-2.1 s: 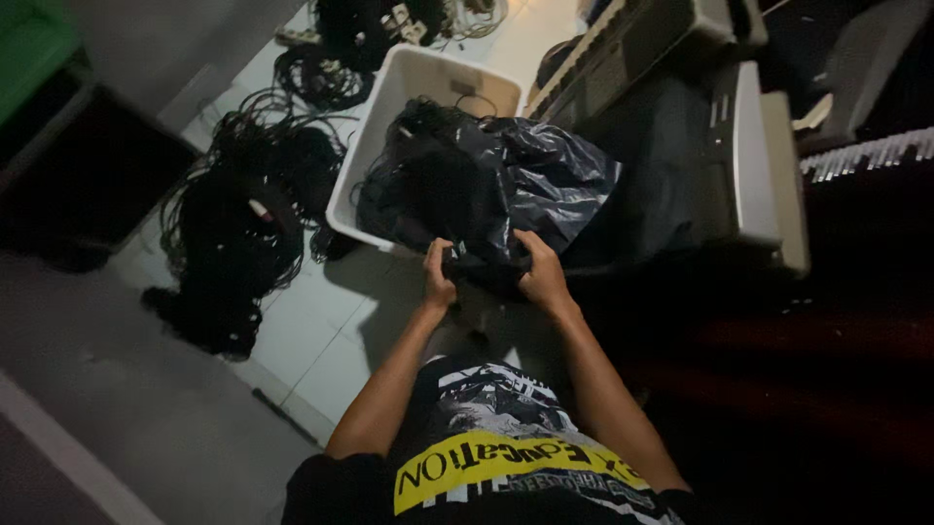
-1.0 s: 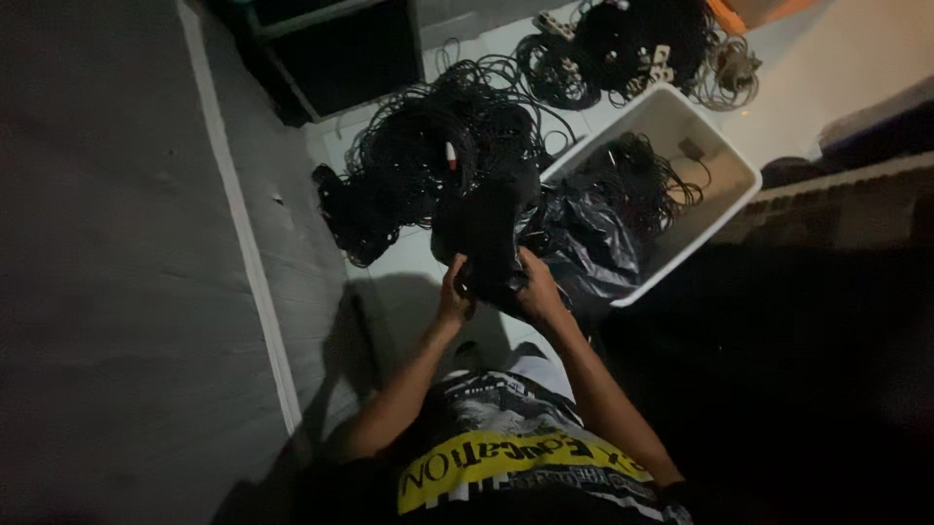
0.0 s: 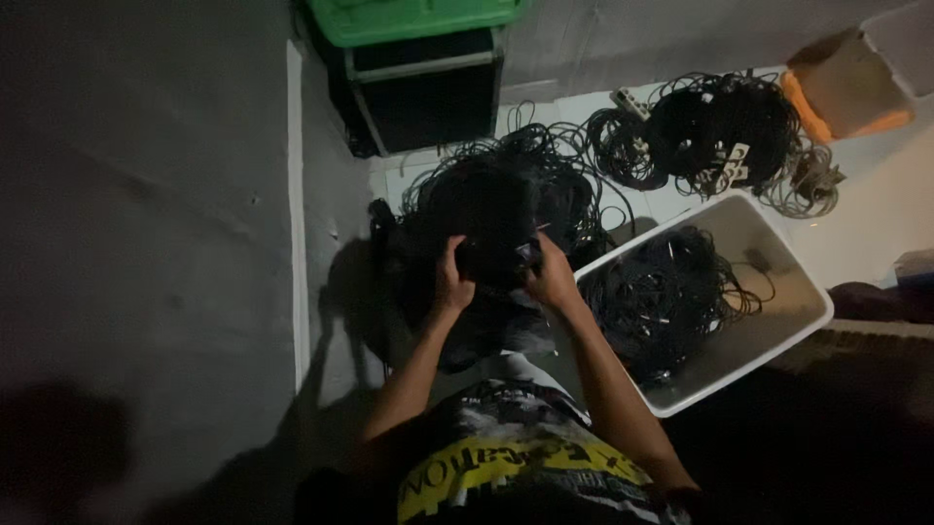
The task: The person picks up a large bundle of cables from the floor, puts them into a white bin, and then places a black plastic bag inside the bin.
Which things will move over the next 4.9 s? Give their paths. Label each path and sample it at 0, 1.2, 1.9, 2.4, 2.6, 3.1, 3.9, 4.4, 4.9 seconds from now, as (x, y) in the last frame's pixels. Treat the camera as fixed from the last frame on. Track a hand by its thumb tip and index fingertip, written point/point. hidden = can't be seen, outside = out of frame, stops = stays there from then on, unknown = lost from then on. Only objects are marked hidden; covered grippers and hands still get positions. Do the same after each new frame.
black plastic bag: (489, 241) (524, 81) (527, 125) (546, 121) (553, 114) (564, 94) (584, 99) (579, 124) (560, 125)
left hand: (474, 255)/(465, 234) (512, 91)/(499, 49) (492, 120)/(476, 98) (454, 158)/(449, 160) (482, 131)/(477, 130) (523, 70)/(510, 94) (532, 107)/(522, 99) (521, 97)/(517, 90) (511, 54)/(504, 58)
right hand: (528, 261)/(524, 228) (546, 96)/(547, 77) (582, 69)/(579, 55) (646, 55)/(647, 44) (629, 72)/(641, 67) (593, 120)/(599, 107) (641, 120)/(663, 85) (632, 110)/(631, 93) (552, 133)/(551, 123)

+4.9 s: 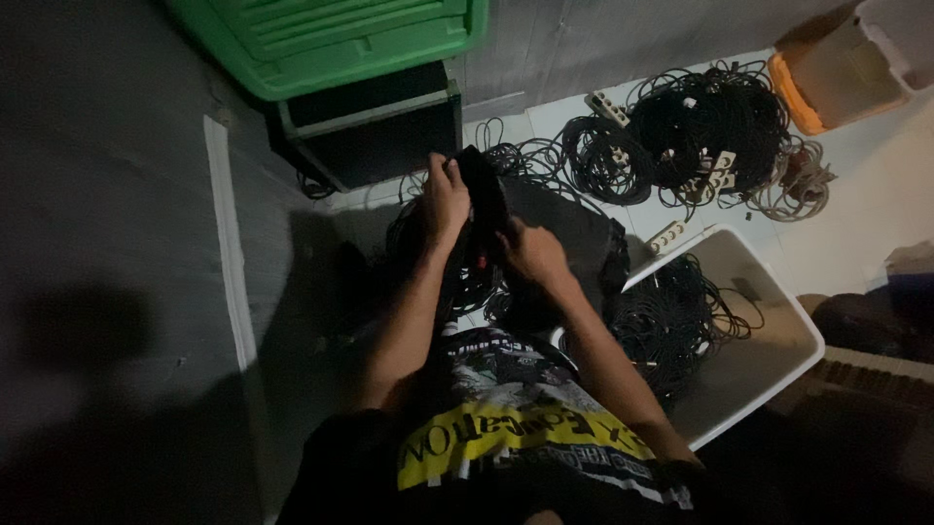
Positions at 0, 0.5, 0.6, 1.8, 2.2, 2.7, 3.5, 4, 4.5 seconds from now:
black plastic bag: (518, 233) (517, 218) (519, 215) (511, 205) (506, 193) (503, 192) (505, 188) (506, 188) (512, 186)
left hand: (453, 163)/(446, 161) (510, 189)/(512, 179) (510, 203)/(522, 193) (507, 221)/(502, 194) (527, 238)/(514, 197) (507, 177)/(494, 157) (506, 266)/(500, 225) (501, 208)/(485, 193) (527, 234)/(520, 205)
right hand: (510, 240)/(509, 223) (513, 216)/(509, 228) (515, 216)/(508, 220) (522, 205)/(524, 193) (532, 198)/(531, 185) (510, 222)/(519, 190) (541, 207)/(534, 205) (515, 218)/(519, 206) (545, 214)/(536, 200)

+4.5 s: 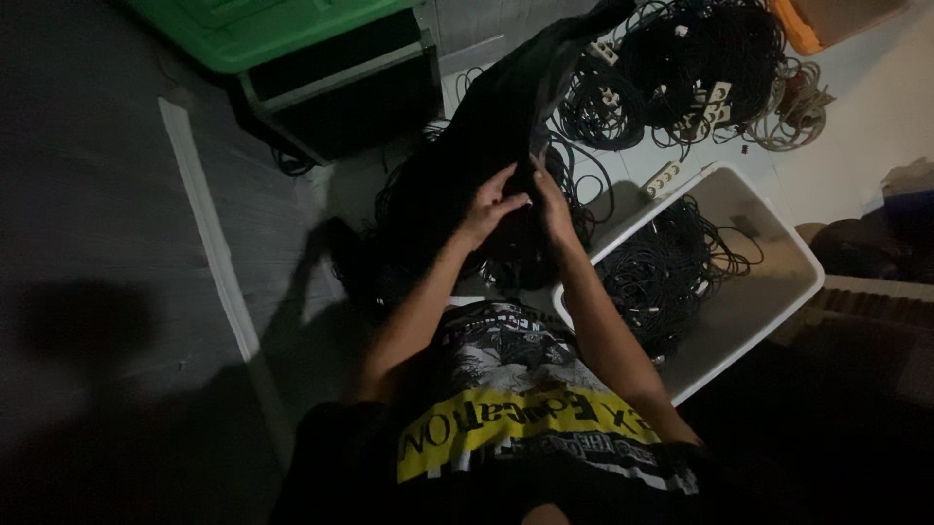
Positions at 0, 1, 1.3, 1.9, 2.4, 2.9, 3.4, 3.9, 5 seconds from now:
black plastic bag: (504, 146) (481, 162) (493, 166) (486, 184) (488, 179) (482, 208) (453, 240) (452, 222) (446, 195)
left hand: (523, 196)/(513, 165) (513, 244)/(510, 222) (482, 191)/(482, 179) (457, 99)/(444, 62) (387, 131)/(347, 55) (360, 191)/(354, 186) (335, 267)/(334, 260) (307, 212)/(320, 208) (309, 271)/(314, 261)
right hand: (541, 173)/(530, 158) (509, 195)/(512, 182) (528, 221)/(511, 189) (539, 216)/(536, 204) (593, 160)/(583, 140) (574, 172)/(559, 162) (561, 205)/(559, 200) (596, 159)/(591, 151) (569, 218)/(558, 204)

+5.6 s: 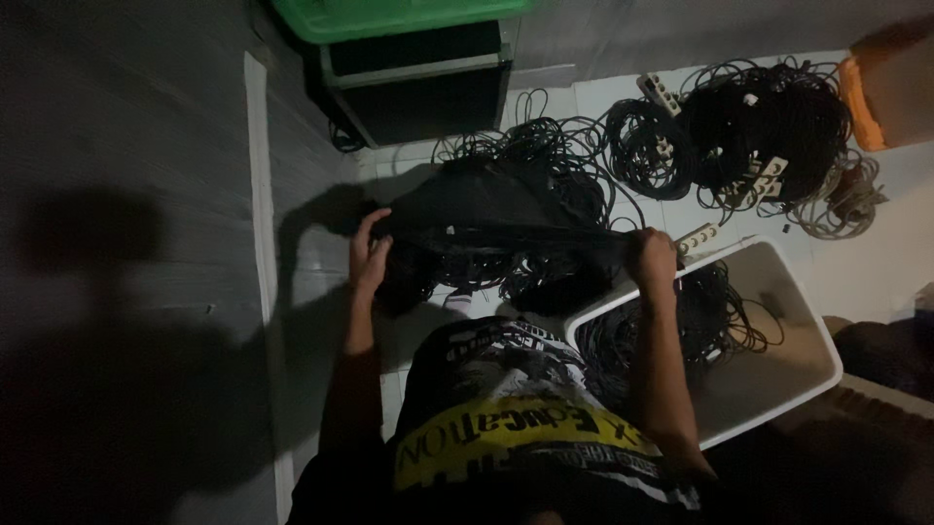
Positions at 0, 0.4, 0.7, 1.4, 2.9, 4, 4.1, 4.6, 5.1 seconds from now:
black plastic bag: (504, 226) (510, 227) (518, 237) (528, 252) (555, 253) (532, 240) (529, 243) (531, 261) (520, 244)
left hand: (385, 239)/(386, 215) (407, 228)/(406, 219) (471, 234)/(476, 224) (517, 240)/(515, 231) (484, 247)/(473, 231) (506, 247)/(513, 234) (493, 234)/(494, 231) (482, 247)/(486, 240) (432, 212)/(435, 206)
right hand: (633, 245)/(631, 239) (631, 243)/(630, 239) (577, 245)/(577, 230) (548, 251)/(549, 233) (676, 221)/(675, 210) (568, 243)/(559, 229) (575, 246)/(573, 244) (568, 258)/(572, 259) (584, 244)/(577, 229)

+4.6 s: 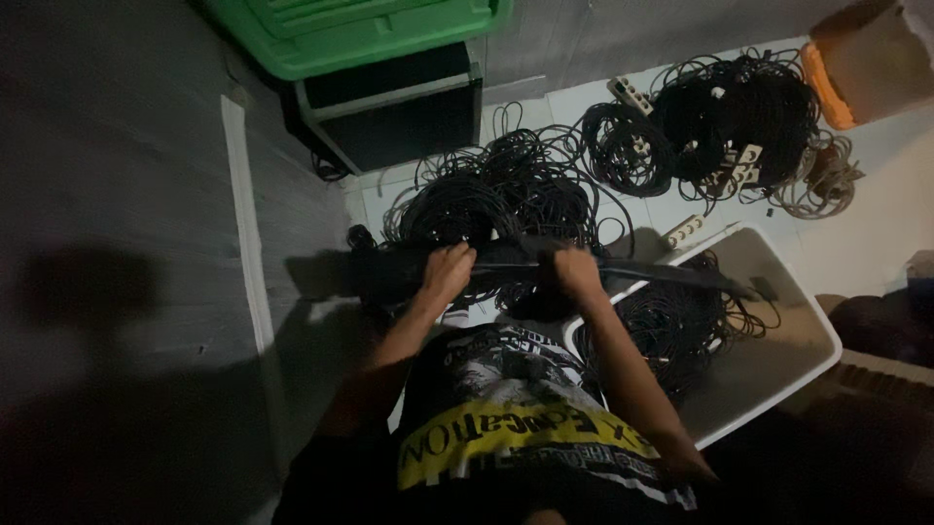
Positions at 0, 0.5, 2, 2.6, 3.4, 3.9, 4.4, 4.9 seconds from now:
black plastic bag: (518, 270) (505, 255) (467, 266) (482, 238) (635, 174) (689, 169) (701, 154) (731, 105)
left hand: (468, 261)/(472, 254) (415, 232)/(418, 226) (432, 261)/(438, 244) (448, 179)/(462, 169) (573, 86)/(596, 75) (634, 83)/(663, 77) (683, 60)/(708, 62) (716, 12)/(744, 15)
right hand: (555, 263)/(559, 264) (567, 249)/(560, 234) (493, 259)/(491, 248) (578, 266)/(572, 258) (725, 225)/(727, 206) (712, 246)/(740, 237) (709, 243)/(731, 234) (723, 205)/(737, 200)

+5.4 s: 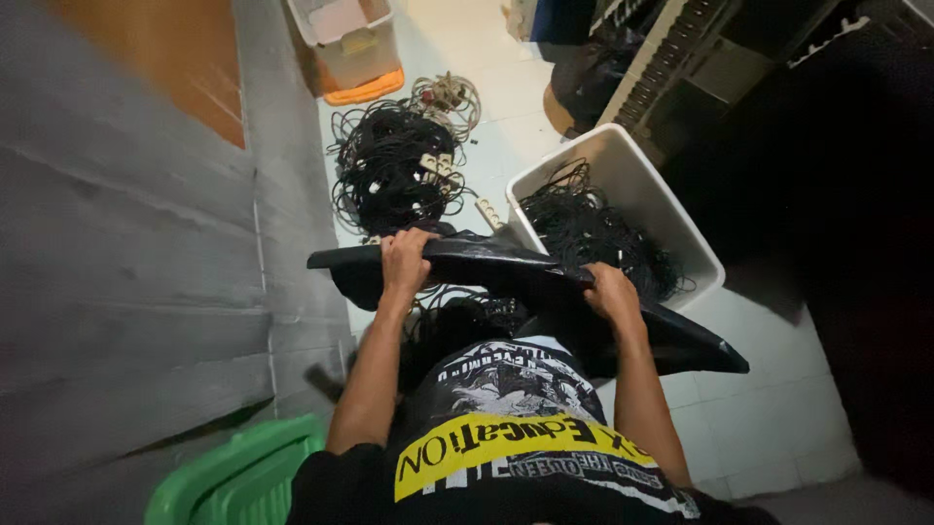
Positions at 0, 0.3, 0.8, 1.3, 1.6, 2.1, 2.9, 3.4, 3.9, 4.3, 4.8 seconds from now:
black plastic bag: (511, 277) (555, 254) (649, 222) (659, 212) (648, 197) (712, 156) (659, 206) (620, 249) (644, 230) (629, 244) (624, 253)
left hand: (422, 255)/(435, 235) (464, 221)/(479, 204) (579, 173)/(601, 153) (613, 158)/(637, 140) (619, 136)/(640, 121) (660, 98)/(688, 86) (577, 181)/(594, 184) (531, 225)/(539, 226) (617, 224)/(632, 213) (585, 213)/(593, 194) (570, 203)/(576, 172)
right hand: (590, 294)/(583, 272) (632, 270)/(624, 246) (715, 277)/(714, 252) (708, 283)/(712, 264) (703, 255)/(710, 239) (757, 224)/(773, 199) (630, 283)/(645, 262) (575, 304)/(585, 297) (634, 253)/(662, 254) (612, 254)/(640, 255) (600, 246)/(622, 253)

